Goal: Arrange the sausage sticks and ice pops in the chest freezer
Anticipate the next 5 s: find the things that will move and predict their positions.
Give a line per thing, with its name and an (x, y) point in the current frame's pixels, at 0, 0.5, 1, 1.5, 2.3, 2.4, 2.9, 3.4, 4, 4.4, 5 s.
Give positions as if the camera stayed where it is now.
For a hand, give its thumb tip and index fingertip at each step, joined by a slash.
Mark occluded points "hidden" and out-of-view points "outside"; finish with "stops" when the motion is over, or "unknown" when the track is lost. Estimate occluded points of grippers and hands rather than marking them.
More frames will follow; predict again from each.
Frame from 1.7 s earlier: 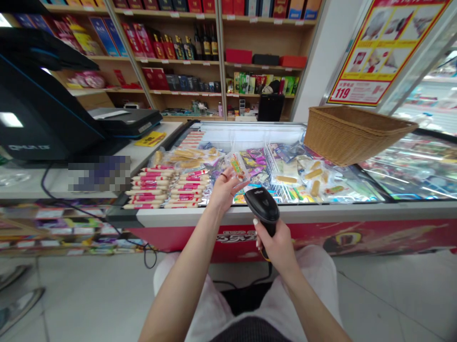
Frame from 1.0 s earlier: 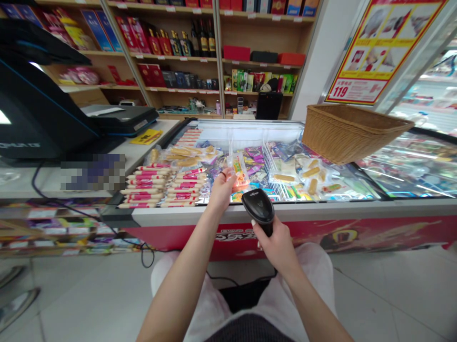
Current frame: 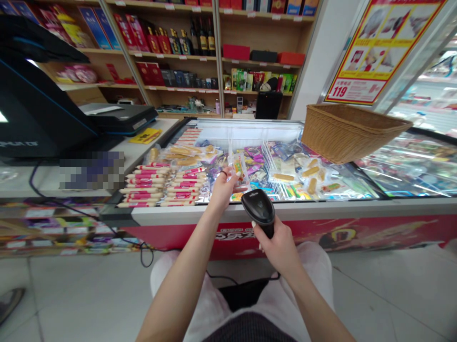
black handheld barcode scanner: (258, 207) (268, 216) (269, 217) (280, 218) (267, 209) (266, 208) (267, 209) (272, 213) (274, 217) (291, 219) (304, 221)
clear packet of yellow corn sausage: (238, 168) (191, 141) (180, 146) hidden hidden hidden hidden hidden hidden hidden hidden
clear packet of yellow corn sausage: (283, 177) (283, 177) (283, 177) (287, 175) (248, 166) (248, 166) (248, 166) (229, 155) (189, 140) hidden hidden
clear packet of yellow corn sausage: (312, 185) (312, 185) (312, 185) (312, 185) (312, 185) (312, 185) (312, 185) (312, 185) (312, 185) (312, 185) (298, 184)
left hand: (243, 173)/(237, 172) (189, 149)/(190, 140) (175, 148)/(181, 143) (282, 186)/(289, 178) (247, 173)/(246, 171) (247, 173)/(246, 171) (247, 173)/(246, 172) (225, 162)/(226, 154) (199, 148)/(202, 148) (280, 173)/(285, 168) (293, 192)/(297, 187)
right hand: (255, 224)/(256, 219) (263, 232)/(264, 230) (264, 234)/(265, 233) (274, 235)/(274, 234) (264, 225)/(263, 224) (263, 224)/(263, 222) (263, 224)/(264, 224) (266, 227)/(267, 227) (269, 232)/(270, 229) (284, 234)/(283, 234) (294, 235)/(292, 241)

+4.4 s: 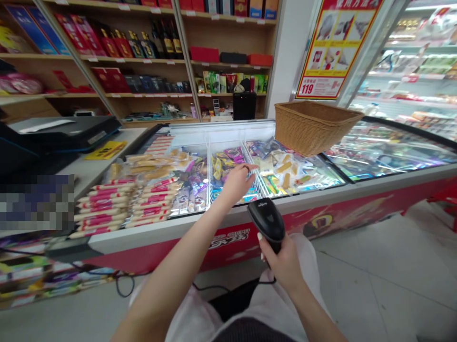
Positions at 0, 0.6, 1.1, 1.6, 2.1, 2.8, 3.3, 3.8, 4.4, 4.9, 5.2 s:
black handheld barcode scanner: (267, 219) (278, 219) (251, 216) (244, 215) (244, 215) (247, 218) (250, 223) (253, 223) (259, 224) (277, 223) (271, 223)
clear packet of yellow corn sausage: (286, 181) (272, 183) (221, 174) (221, 176) (222, 176) (221, 176) (221, 176) (182, 156) (170, 152) hidden hidden
clear packet of yellow corn sausage: (285, 167) (285, 167) (285, 167) (285, 167) (285, 167) (285, 167) (285, 167) (285, 167) (285, 167) (279, 170) (260, 174)
left hand: (253, 174)/(258, 169) (269, 191)/(272, 185) (224, 181)/(221, 177) (224, 182)/(220, 176) (225, 182)/(221, 177) (223, 180)/(220, 175) (223, 180)/(219, 176) (178, 158)/(180, 151) (178, 156)/(183, 152) (274, 179)/(280, 176) (258, 180)/(259, 178)
right hand: (260, 236)/(261, 236) (269, 236)/(269, 241) (246, 234)/(247, 232) (240, 231)/(241, 229) (239, 232)/(241, 228) (241, 236)/(246, 240) (244, 241)/(248, 244) (246, 242)/(252, 245) (251, 242)/(256, 246) (269, 240)/(272, 250) (263, 241)/(267, 248)

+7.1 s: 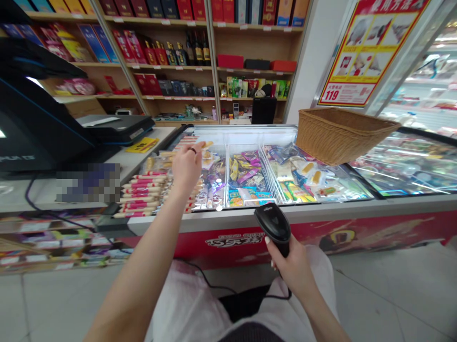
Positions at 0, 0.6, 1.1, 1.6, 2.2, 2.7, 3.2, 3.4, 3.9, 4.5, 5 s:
black handheld barcode scanner: (273, 223) (275, 225) (300, 226) (310, 226) (281, 222) (271, 218) (267, 219) (268, 220) (272, 229) (287, 227) (305, 230)
clear packet of yellow corn sausage: (206, 145) (181, 149) hidden hidden hidden hidden hidden hidden hidden hidden hidden
clear packet of yellow corn sausage: (308, 168) (308, 168) (308, 168) (304, 166) (249, 172) (246, 173) (245, 174) (245, 174) (199, 146) hidden hidden
left hand: (201, 153)/(203, 143) (181, 148)/(184, 150) (286, 177)/(292, 168) (305, 170)/(302, 165) (249, 173)/(246, 169) (244, 171)/(240, 167) (245, 171)/(242, 170) (244, 172)/(241, 170) (200, 148)/(207, 143) (254, 162)/(260, 157) (314, 185)/(314, 180)
right hand: (268, 239)/(269, 240) (270, 240)/(271, 238) (292, 241)/(291, 243) (302, 241)/(301, 243) (276, 237)/(275, 236) (267, 233)/(268, 230) (264, 235)/(264, 232) (264, 236)/(264, 233) (266, 244)/(268, 242) (279, 243)/(279, 244) (295, 242)/(295, 251)

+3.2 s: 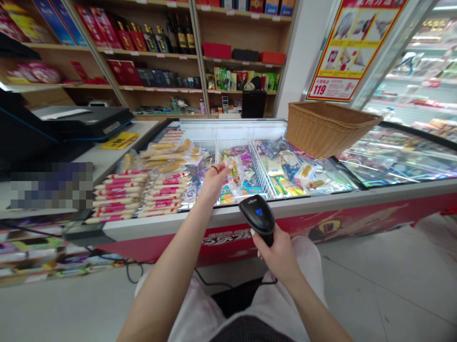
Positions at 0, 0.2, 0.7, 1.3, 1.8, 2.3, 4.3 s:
black handheld barcode scanner: (258, 216) (258, 216) (262, 225) (278, 223) (295, 225) (283, 220) (276, 222)
clear packet of yellow corn sausage: (233, 170) (234, 170) (183, 141) hidden hidden hidden hidden
clear packet of yellow corn sausage: (306, 171) (306, 171) (306, 171) (306, 171) (305, 170) (258, 169) (204, 147)
left hand: (234, 167)/(231, 166) (233, 168)/(230, 166) (184, 143)/(192, 137) (244, 157)/(249, 152) (304, 179)/(303, 174) (250, 161)/(245, 161) (218, 153)/(220, 151)
right hand: (254, 233)/(254, 229) (255, 234)/(255, 230) (257, 241)/(258, 239) (270, 239)/(270, 240) (285, 238)/(286, 245) (276, 236)/(277, 240) (270, 239)/(270, 239)

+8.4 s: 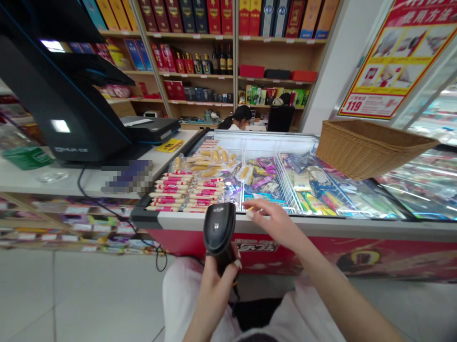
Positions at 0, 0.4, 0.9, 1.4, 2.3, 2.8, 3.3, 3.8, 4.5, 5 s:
black handheld barcode scanner: (219, 230) (218, 231) (233, 227) (253, 220) (253, 222) (257, 222) (255, 221) (260, 224) (261, 229) (260, 229)
clear packet of yellow corn sausage: (245, 173) (242, 172) (263, 179) (275, 178) stops
left hand: (238, 257)/(232, 249) (235, 249)/(228, 249) (249, 244)/(241, 246) (264, 237)/(254, 235) (263, 239)/(254, 235) (264, 239)/(255, 234) (264, 237)/(254, 235) (268, 241)/(258, 239) (269, 247)/(259, 246) (268, 247)/(259, 246)
right hand: (245, 213)/(240, 207) (235, 177)/(242, 169) (263, 183)/(262, 178) (273, 185)/(270, 182) stops

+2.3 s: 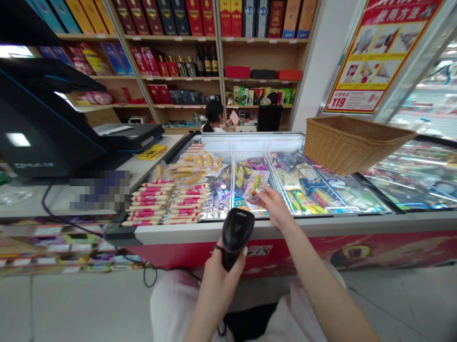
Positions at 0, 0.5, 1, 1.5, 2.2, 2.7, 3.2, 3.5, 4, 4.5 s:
black handheld barcode scanner: (237, 232) (240, 231) (239, 230) (243, 234) (243, 240) (242, 240) (242, 238) (237, 239) (219, 245) (213, 244)
clear packet of yellow corn sausage: (256, 184) (256, 184) (257, 184) (258, 184) (257, 185) (256, 185) (255, 185) (255, 186) (298, 177) (298, 166)
left hand: (246, 250)/(239, 245) (248, 250)/(240, 244) (247, 248)/(239, 245) (251, 253)/(243, 250) (251, 260)/(243, 258) (249, 260)/(242, 259) (249, 257)/(242, 254) (246, 259)/(239, 261) (231, 264)/(223, 265) (223, 262)/(217, 262)
right hand: (255, 191)/(253, 189) (255, 191)/(254, 187) (256, 190)/(253, 187) (255, 190)/(254, 187) (257, 191)/(254, 189) (256, 191)/(253, 188) (256, 191)/(253, 189) (255, 192)/(251, 190) (304, 179)/(301, 176) (301, 165)/(304, 159)

